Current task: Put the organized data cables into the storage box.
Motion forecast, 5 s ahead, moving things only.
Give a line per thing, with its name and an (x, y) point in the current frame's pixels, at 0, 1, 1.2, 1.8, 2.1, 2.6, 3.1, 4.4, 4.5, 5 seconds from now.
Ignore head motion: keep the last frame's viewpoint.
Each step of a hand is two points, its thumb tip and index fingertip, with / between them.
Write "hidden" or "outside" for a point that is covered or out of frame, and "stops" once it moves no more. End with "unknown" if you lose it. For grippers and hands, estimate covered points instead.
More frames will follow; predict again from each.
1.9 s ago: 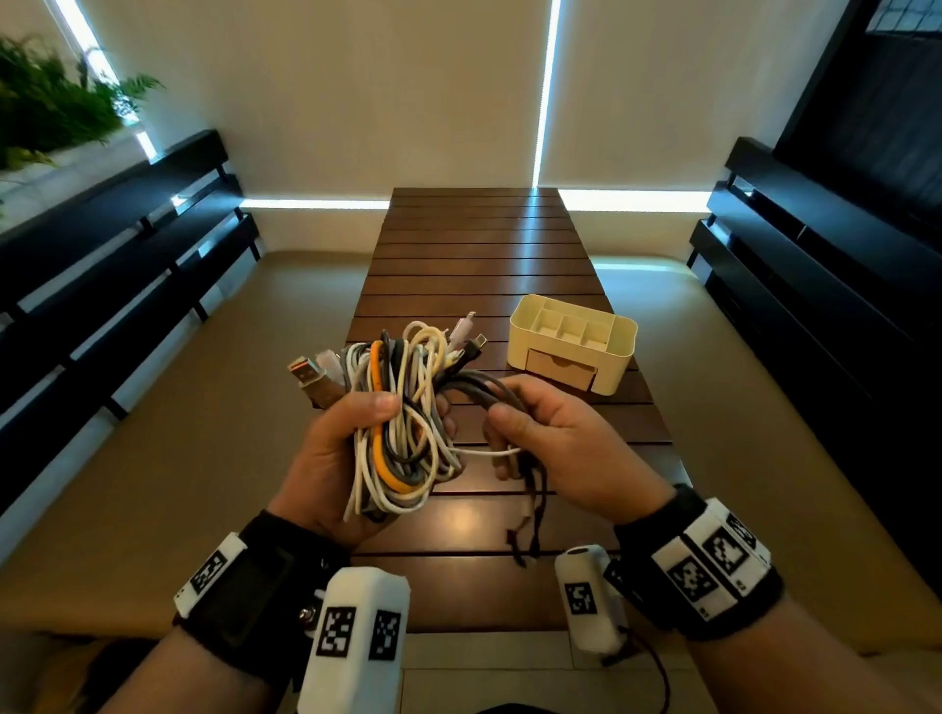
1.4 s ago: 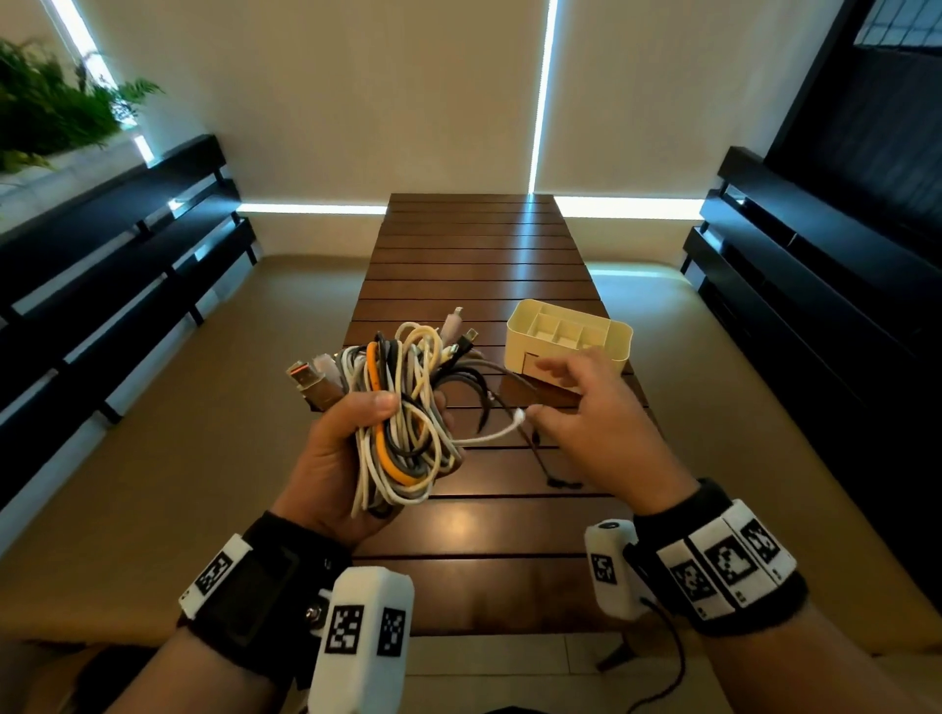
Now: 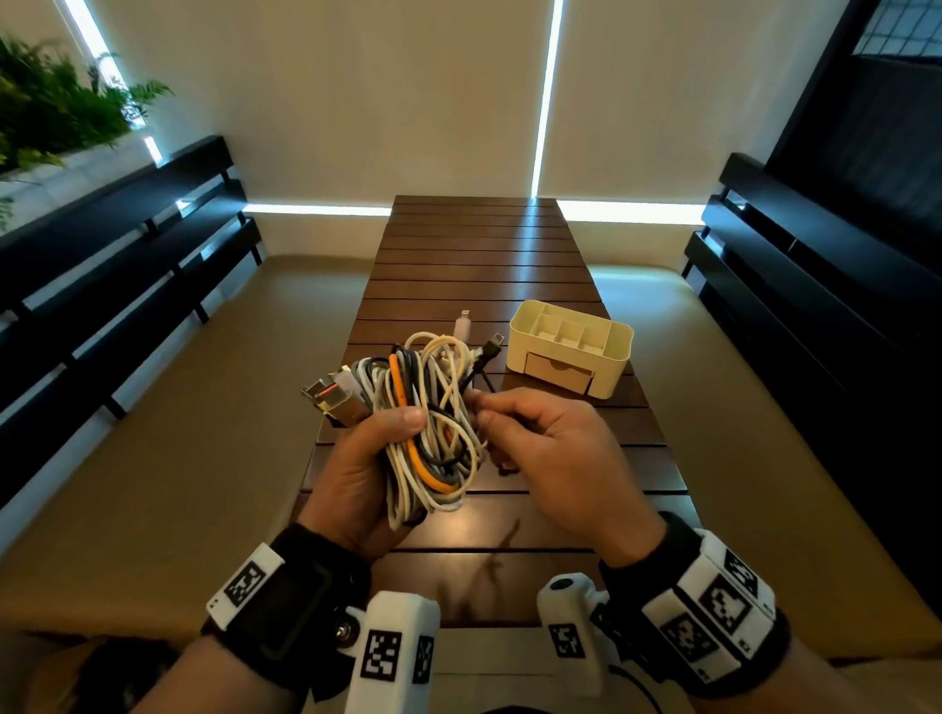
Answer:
bundle of coiled data cables: (424, 421) (438, 406) (437, 405) (429, 402) (441, 415) (427, 411) (424, 418) (418, 387) (420, 386) (423, 393)
left hand: (430, 413)/(454, 376) (436, 403)/(471, 367) (431, 401)/(468, 369) (430, 392)/(464, 356) (457, 413)/(484, 376) (439, 411)/(464, 378) (423, 405)/(477, 376) (424, 384)/(448, 350) (426, 388)/(449, 351) (432, 393)/(455, 356)
right hand: (484, 415)/(462, 395) (496, 387)/(503, 361) (506, 384)/(502, 359) (492, 393)/(487, 364) (476, 407)/(495, 398) (463, 413)/(462, 402) (479, 363)/(447, 354) (478, 376)/(470, 330) (482, 370)/(480, 335) (475, 364)/(460, 365)

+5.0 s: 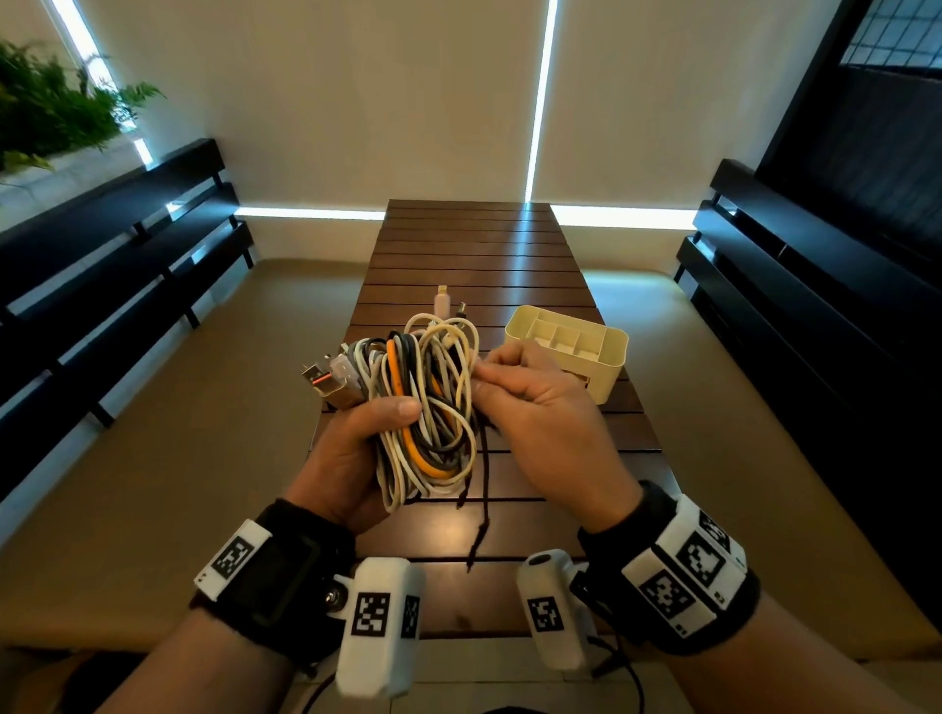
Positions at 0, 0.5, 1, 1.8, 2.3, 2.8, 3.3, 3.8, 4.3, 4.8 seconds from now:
bundle of coiled data cables: (419, 405) (430, 409) (423, 401) (420, 417) (413, 417) (415, 414) (437, 422) (432, 429) (409, 452) (436, 450)
left hand: (429, 406)/(452, 366) (441, 408)/(463, 370) (428, 397)/(451, 362) (435, 421)/(457, 381) (423, 422)/(452, 378) (418, 420)/(449, 369) (448, 424)/(476, 387) (447, 420)/(467, 393) (412, 443)/(454, 418) (445, 450)/(473, 413)
right hand: (472, 375)/(457, 376) (460, 392)/(458, 410) (474, 390)/(491, 380) (494, 392)/(502, 369) (498, 392)/(476, 369) (488, 406)/(468, 384) (494, 426)/(470, 399) (509, 406)/(478, 399) (465, 437)/(461, 416) (474, 435)/(471, 418)

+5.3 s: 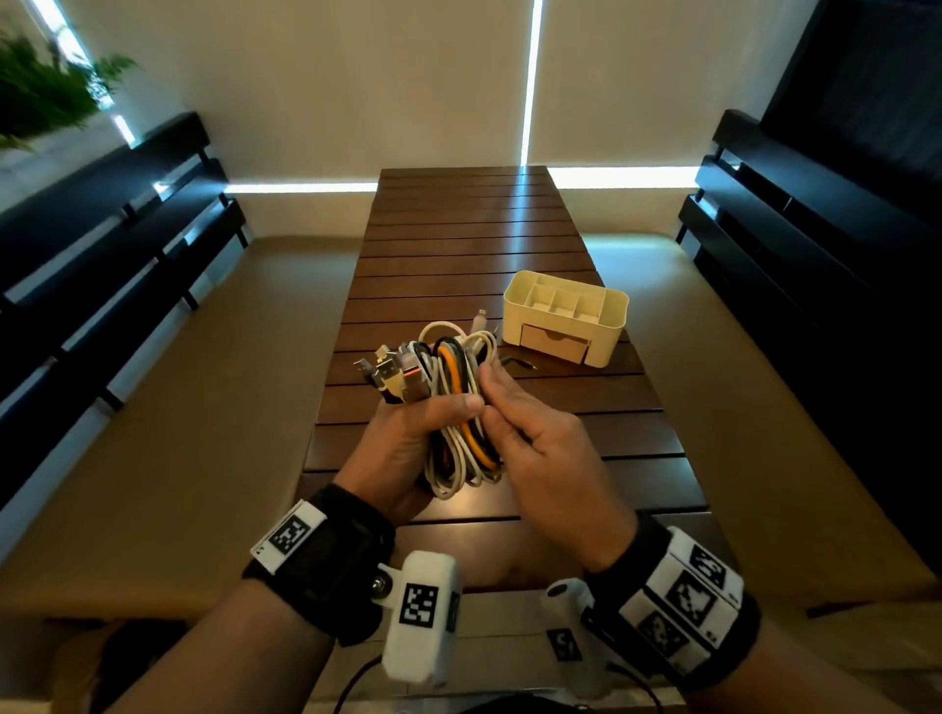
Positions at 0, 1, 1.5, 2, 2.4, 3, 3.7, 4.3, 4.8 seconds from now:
bundle of coiled data cables: (445, 400) (470, 387) (454, 405) (438, 412) (421, 433) (400, 436) (395, 428) stops
cream plastic storage box with compartments: (565, 315) (566, 311) (564, 314) (510, 394) (513, 401) (508, 394) (504, 394) (503, 390) (495, 399)
small pinkish plastic drawer: (553, 345) (550, 340) (551, 344) (514, 441) (505, 446) (502, 437) (490, 438) (501, 449) (500, 458)
left hand: (480, 399)/(488, 368) (496, 388)/(488, 367) (473, 408)/(472, 389) (458, 411)/(455, 388) (440, 431)/(440, 412) (418, 435)/(421, 418) (414, 427)/(417, 406) stops
right hand: (485, 413)/(484, 356) (573, 340)/(572, 331) (593, 340)/(582, 327) (553, 407)/(541, 404) (542, 438)/(537, 425) (539, 442)/(544, 416) (520, 433)/(521, 436) (524, 465)/(534, 459) (534, 464)/(537, 465)

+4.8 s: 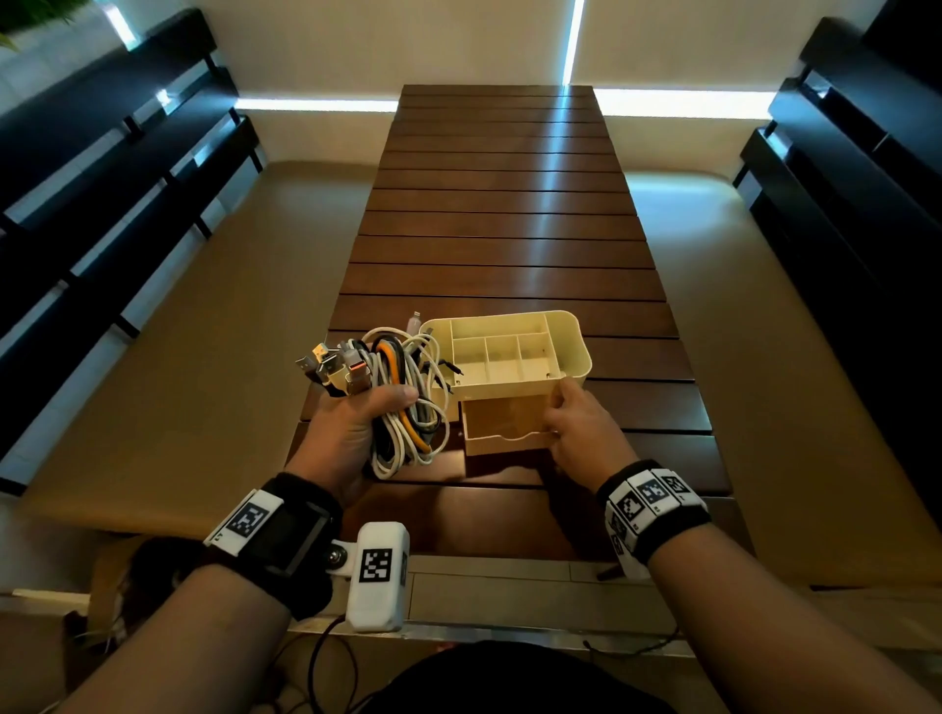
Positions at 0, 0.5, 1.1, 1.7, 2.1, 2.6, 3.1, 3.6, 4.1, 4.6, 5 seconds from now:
bundle of coiled data cables: (391, 392) (393, 398) (416, 413) (422, 410) (432, 396) (445, 404) (464, 397) (521, 430) (560, 459) (548, 467) (538, 454)
small pinkish plastic drawer: (506, 423) (504, 434) (510, 443) (513, 443) (512, 448) (515, 449) (522, 459) (540, 476) (542, 497) (535, 485) (523, 480)
left hand: (410, 393)/(414, 371) (413, 402)/(418, 381) (432, 419)/(436, 392) (437, 418)/(437, 390) (447, 402)/(442, 383) (468, 417)/(473, 364) (489, 417)/(497, 368) (540, 465)/(529, 391) (558, 488)/(563, 425) (538, 489)/(545, 404) (563, 485)/(543, 416)
right hand: (543, 434)/(546, 434) (525, 467)/(529, 445) (531, 466)/(543, 456) (530, 480)/(545, 477) (533, 485)/(537, 481) (538, 487)/(541, 483) (543, 500)/(548, 495) (564, 503)/(562, 495) (570, 511)/(567, 488) (545, 513)/(553, 436) (557, 485)/(552, 436)

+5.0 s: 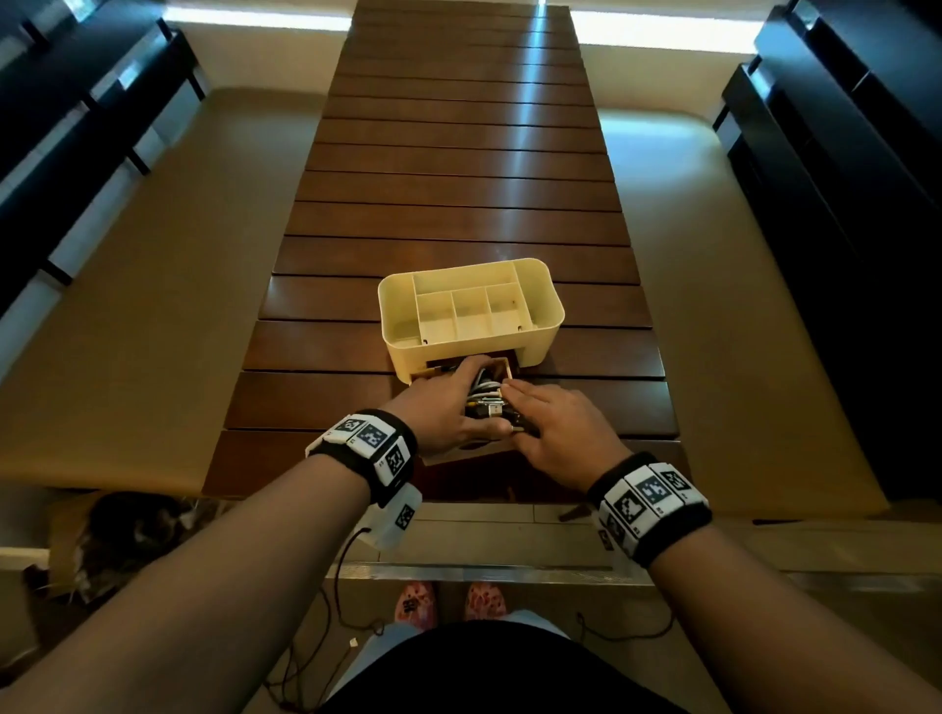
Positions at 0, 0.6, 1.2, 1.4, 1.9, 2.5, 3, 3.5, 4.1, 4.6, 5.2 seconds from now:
bundle of coiled data cables: (487, 400) (471, 406) (470, 410) (466, 404) (468, 405) (455, 415) (457, 409) (456, 396) stops
small pinkish plastic drawer: (471, 427) (473, 413) (469, 413) (466, 408) (466, 409) (458, 411) (460, 408) (462, 398) (462, 394) stops
left hand: (510, 431)/(494, 363) (482, 429)/(475, 364) (463, 421)/(453, 402) (467, 418)/(453, 395) (473, 454)/(460, 394) (443, 437)/(428, 371) (443, 427)/(442, 389) (444, 417)/(441, 375) (456, 440)/(452, 380) (457, 448)/(452, 382) (468, 446)/(462, 371)
right hand: (505, 431)/(502, 383) (495, 434)/(483, 395) (487, 417)/(480, 383) (483, 415)/(473, 389) (480, 422)/(476, 384) (486, 416)/(478, 386) (466, 432)/(473, 389) (460, 435)/(465, 397) (486, 426)/(481, 394) (478, 442)/(479, 387) (465, 389)/(463, 344)

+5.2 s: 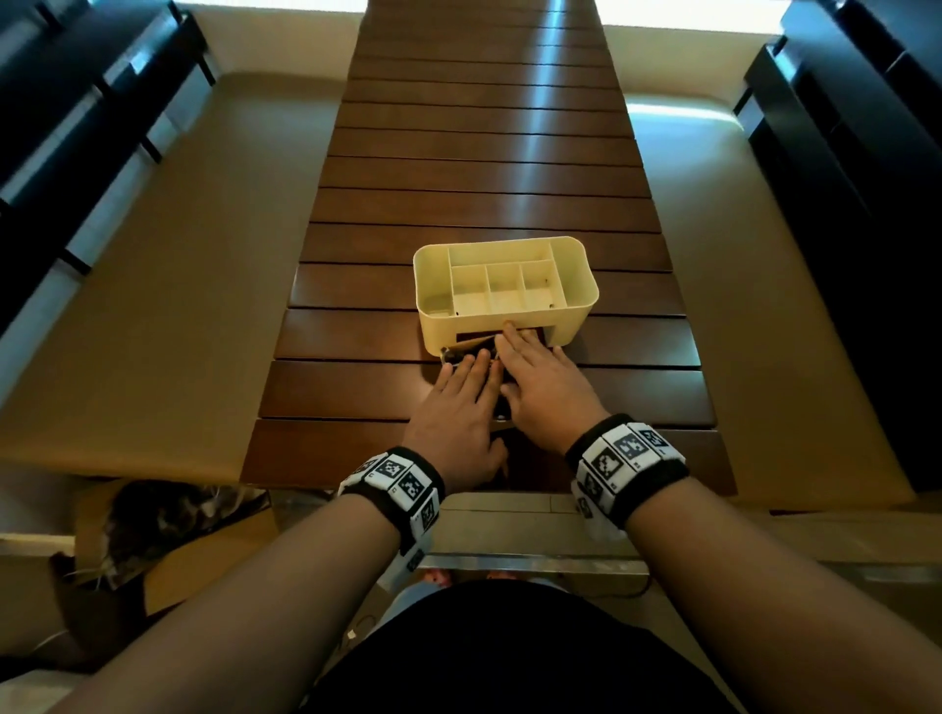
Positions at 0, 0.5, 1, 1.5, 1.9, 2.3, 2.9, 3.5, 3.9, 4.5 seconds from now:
bundle of coiled data cables: (497, 380) (479, 385) (483, 382) (488, 378) (491, 380) (491, 379) (482, 351) (497, 348) (492, 344) (499, 332)
cream plastic storage box with compartments: (505, 290) (505, 290) (505, 290) (505, 290) (505, 290) (505, 290) (501, 262) (499, 273) stops
small pinkish plastic drawer: (495, 380) (490, 383) (489, 382) (492, 378) (492, 379) (494, 376) (495, 355) (495, 348) (493, 348) (499, 338)
left hand: (507, 436)/(499, 360) (457, 378)/(457, 340) (481, 387)/(466, 355) (479, 386)/(477, 352) (481, 384)/(479, 358) (481, 383)/(479, 353) (449, 300)/(458, 296) (476, 376)/(494, 326) (476, 398)/(483, 344) (499, 397)/(496, 328)
right hand: (504, 378)/(500, 333) (501, 383)/(499, 341) (503, 380)/(499, 342) (500, 379)/(500, 340) (510, 392)/(500, 366) (492, 414)/(498, 361) (491, 377)/(503, 332) (490, 386)/(505, 335) (508, 375)/(503, 334) (493, 396)/(488, 329)

